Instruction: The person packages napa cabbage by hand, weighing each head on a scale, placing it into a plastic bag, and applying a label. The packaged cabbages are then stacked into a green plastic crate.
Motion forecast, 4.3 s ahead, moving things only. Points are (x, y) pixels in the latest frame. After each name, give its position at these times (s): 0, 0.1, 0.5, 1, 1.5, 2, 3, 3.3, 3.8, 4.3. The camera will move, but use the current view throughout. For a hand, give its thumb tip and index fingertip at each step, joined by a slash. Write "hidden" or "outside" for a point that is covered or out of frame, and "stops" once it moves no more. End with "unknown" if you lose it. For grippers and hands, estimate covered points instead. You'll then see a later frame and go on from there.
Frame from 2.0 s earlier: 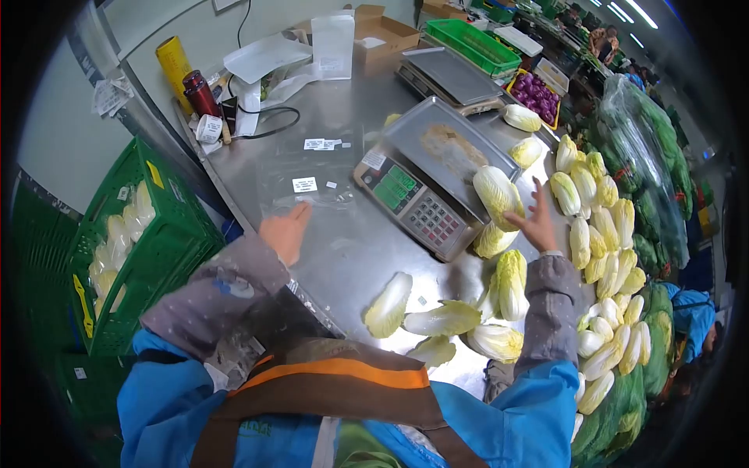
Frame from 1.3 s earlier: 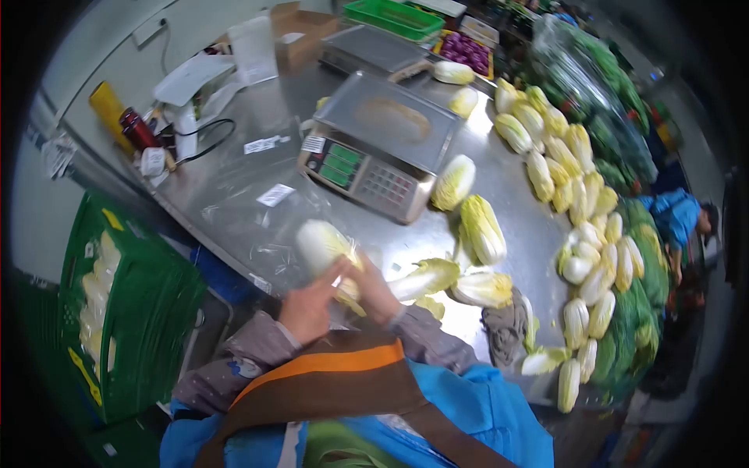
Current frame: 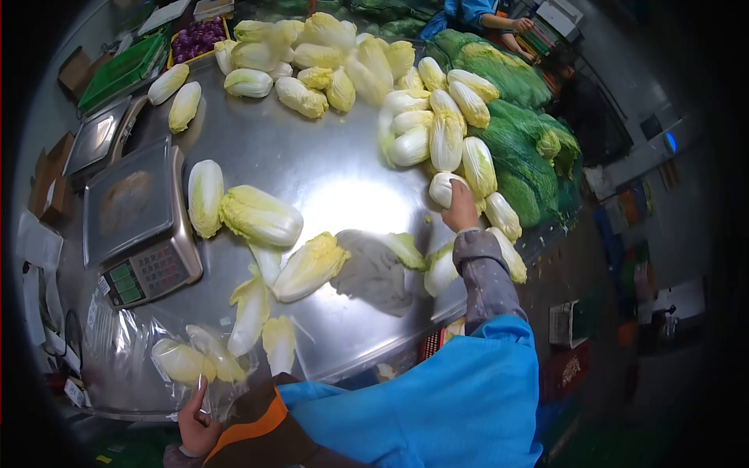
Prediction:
pale napa cabbage: (183, 362) (183, 362) (183, 362) (183, 362) (183, 362) (183, 362) (183, 362) (190, 359) (188, 388) (201, 373)
small napa cabbage: (503, 216) (503, 216) (503, 216) (495, 209) (492, 215) (450, 214) (175, 395) (178, 402) (170, 415) (181, 393)
plump napa cabbage: (448, 190) (446, 187) (414, 204) (369, 217) stops
clear labeled plastic bag: (187, 365) (188, 360) (189, 356) (194, 356) (195, 358) (173, 373) (167, 424) (179, 407) (174, 430) (188, 404)
left hand: (213, 425)/(202, 380) (214, 419)/(202, 374) (215, 408)/(210, 364) (216, 406)/(209, 365) (221, 408)/(214, 370) (221, 412)/(210, 378) (227, 450)/(210, 436) (227, 445)/(229, 443) outside (209, 462)/(206, 452)
right hand: (445, 209)/(451, 181) (446, 200)/(449, 174) (417, 212)/(421, 184) (494, 201)/(516, 188) (491, 219)/(498, 198) (448, 223)/(450, 187) (176, 400)/(166, 385) (201, 420)/(180, 403) outside (394, 451)/(375, 443)

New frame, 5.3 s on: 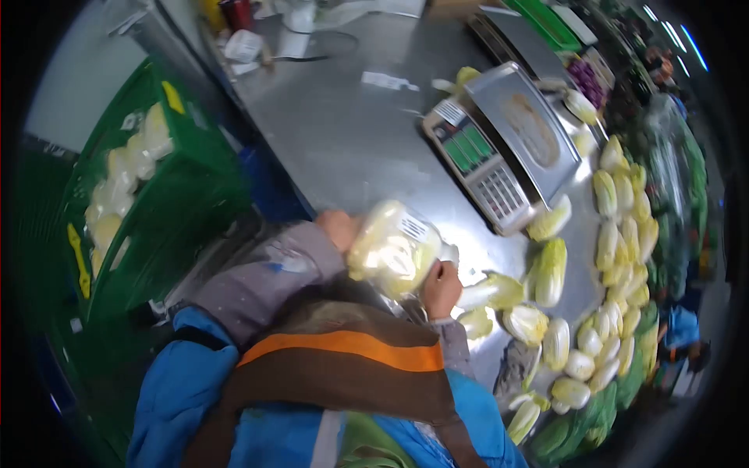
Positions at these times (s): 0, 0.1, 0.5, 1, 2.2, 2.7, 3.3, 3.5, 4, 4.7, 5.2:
pale napa cabbage: (410, 257) (414, 258) (439, 209) (131, 173) hidden hidden hidden hidden hidden hidden hidden
small napa cabbage: (377, 240) (381, 242) (388, 187) (91, 186) hidden hidden hidden hidden hidden hidden hidden
plump napa cabbage: (556, 344) (556, 344) (556, 344) (556, 344) (556, 344) (556, 332) (554, 174) (558, 183) (559, 183) (459, 264) (418, 258)
clear labeled plastic bag: (394, 249) (398, 251) (405, 198) (103, 178) hidden hidden hidden hidden hidden hidden hidden
clear labeled plastic bag: hidden hidden hidden hidden (371, 109) (378, 141) (382, 144) (380, 143) (381, 128) (372, 132) (383, 184)
left hand: (364, 224)/(348, 228) (368, 226)/(357, 220) (371, 226)/(372, 168) (86, 191)/(101, 186) (344, 151)/(343, 140) (339, 183)/(338, 175) (367, 209)/(372, 190) (358, 200)/(366, 188) (351, 165)/(351, 162) (346, 156)/(348, 149) (375, 237)/(412, 205)
right hand: (436, 262)/(439, 262) (431, 264)/(438, 254) (427, 236)/(432, 206) (191, 180)/(192, 147) (508, 332)/(516, 323) (549, 345)/(569, 326) (551, 188)/(571, 165) (576, 188)/(591, 173) (558, 202)/(573, 173) (483, 291)/(457, 269) (439, 261)/(416, 253)

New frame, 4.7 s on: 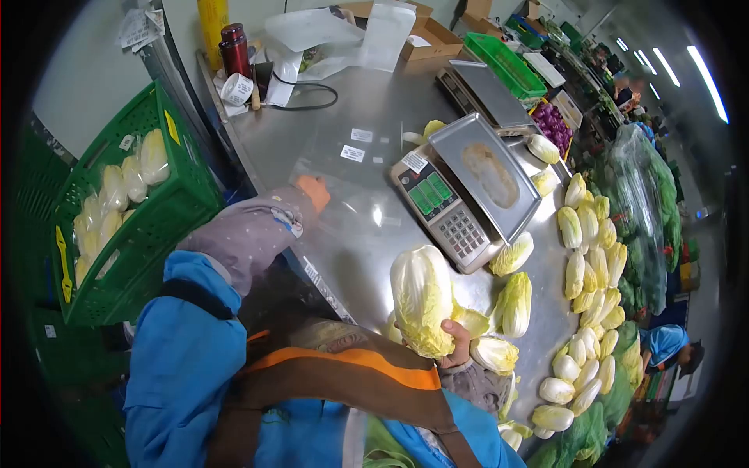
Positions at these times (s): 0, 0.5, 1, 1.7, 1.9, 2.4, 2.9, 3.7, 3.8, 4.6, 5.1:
plump napa cabbage: (423, 300) (384, 294) (379, 249) (363, 237) (384, 241) (385, 272) stops
large green-tipped napa cabbage: (514, 304) (514, 304) (514, 304) (514, 304) (514, 304) (514, 304) (521, 303) (403, 351) (419, 346) (433, 357) (470, 359)
clear labeled plastic bag: (345, 181) (353, 227) (354, 246) (372, 252) (383, 251) (404, 273) (405, 278) (382, 275) (390, 285) (405, 286) (413, 278)
left hand: (321, 202)/(323, 195) (344, 274)/(377, 246) (371, 320)/(412, 318) (367, 334)/(407, 304) (367, 340)/(406, 309) (379, 332)/(415, 306) (383, 338)/(413, 313) (369, 337)/(404, 317) (369, 340)/(405, 321) (372, 311)/(401, 277) (380, 313)/(403, 291)
right hand: (445, 322)/(421, 304) (402, 295)/(382, 290) (382, 266)/(398, 238) (370, 277)/(382, 247) (380, 277)/(406, 253) (514, 308)/(541, 297) (520, 302)/(546, 299) (461, 351)/(477, 320) (428, 367)/(459, 322) (442, 381)/(453, 352) (574, 354)/(588, 350)

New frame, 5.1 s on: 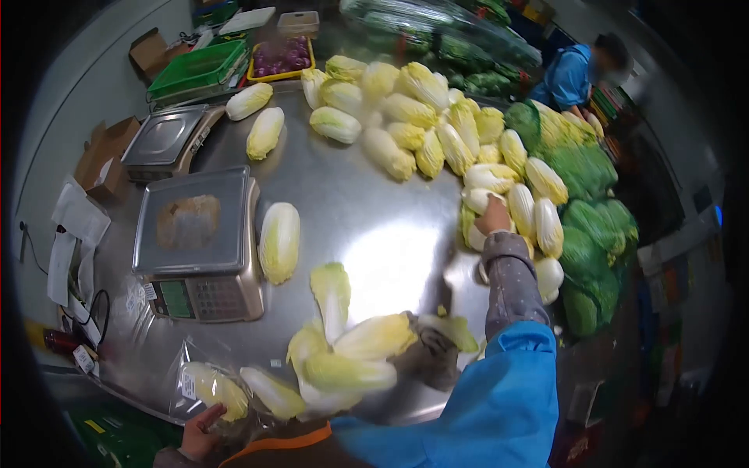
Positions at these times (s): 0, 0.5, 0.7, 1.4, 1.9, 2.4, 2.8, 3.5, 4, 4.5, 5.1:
plump napa cabbage: (215, 390) (215, 390) (215, 390) (215, 390) (215, 390) (215, 390) (215, 410) (220, 402) (227, 406) (242, 394) (99, 442)
yellowish napa cabbage: (481, 202) (472, 197) (404, 243) (280, 319) (280, 319) (280, 319) (280, 319) (280, 319) (280, 319) hidden hidden
long napa cabbage: (389, 153) (389, 153) (389, 153) (411, 169) (281, 434) (196, 405) (182, 427) (185, 420) (188, 424) (208, 421) hidden
clear labeled plastic bag: (211, 390) (211, 379) (211, 379) (204, 381) (176, 410) (176, 442) (188, 446) (195, 434) (192, 435) (206, 425) hidden
left hand: (216, 438)/(216, 405) (228, 429)/(239, 407) (231, 425)/(242, 403) (239, 425)/(243, 406) (215, 444)/(198, 404) outside/(211, 467) outside outside/(207, 465) (181, 449)/(190, 452) (191, 418)/(181, 403) unknown
right hand: (477, 218)/(488, 195) (478, 208)/(482, 189) (424, 234)/(416, 203) (424, 180)/(425, 168) (291, 457)/(286, 414) (201, 432)/(183, 410) outside outside (228, 440)/(230, 436) (210, 421)/(196, 401) unknown

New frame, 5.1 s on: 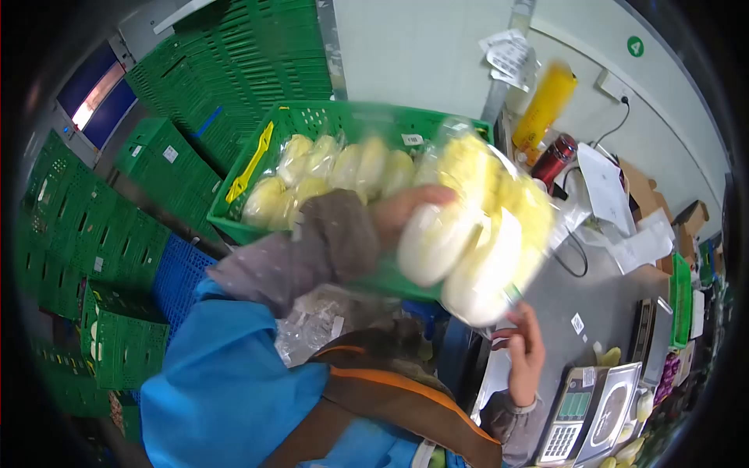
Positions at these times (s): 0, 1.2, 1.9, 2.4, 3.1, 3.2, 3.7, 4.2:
yellow-tipped napa cabbage: outside outside outside (588, 463) (590, 454) (575, 453) (543, 400) (540, 399)
clear labeled plastic bag: (561, 335) (561, 335) (561, 336) (566, 341) (545, 351) (537, 352) (548, 393) (543, 385)
left hand: (452, 203)/(472, 214) (536, 360)/(538, 357) (528, 356)/(538, 351) (531, 364)/(535, 362) (513, 376)/(527, 372) (506, 385)/(522, 380) (516, 437)/(545, 443) (514, 424)/(541, 423)
right hand: (514, 337)/(514, 314) outside outside outside (579, 467)/(600, 458) outside/(573, 460) (524, 424)/(554, 415) (528, 420)/(551, 412)

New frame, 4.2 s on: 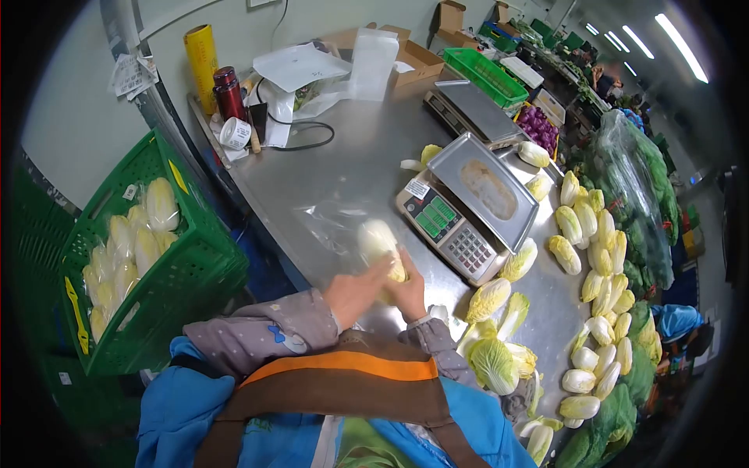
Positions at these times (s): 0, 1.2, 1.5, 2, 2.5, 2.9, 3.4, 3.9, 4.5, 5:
yellowish napa cabbage: (488, 300) (488, 300) (488, 300) (488, 300) (488, 300) (488, 300) (501, 300) (443, 402) (377, 372) (369, 348)
yellow-tipped napa cabbage: (380, 249) (406, 267) (395, 277) (418, 288) (407, 314) stops
clear labeled plastic bag: (351, 240) (396, 273) (400, 281) (421, 303) (407, 317) (410, 328) (413, 331) (406, 342) (397, 356) (389, 349)
left hand: (361, 292)/(385, 266) (356, 325)/(384, 319) (380, 334)/(424, 327) (379, 365)/(412, 336) (369, 349)/(405, 335) (365, 356)/(402, 341) (376, 353)/(406, 337) (385, 372)/(410, 357) (370, 390)/(399, 362) (350, 384)/(394, 363)
right hand: (382, 275)/(398, 247) (397, 285)/(421, 269) (396, 311)/(422, 283) (399, 313)/(432, 303) (389, 358)/(396, 336) (513, 377)/(523, 376) (480, 300)/(513, 299) (450, 428)/(467, 386) (362, 388)/(394, 361) (354, 357)/(372, 345)

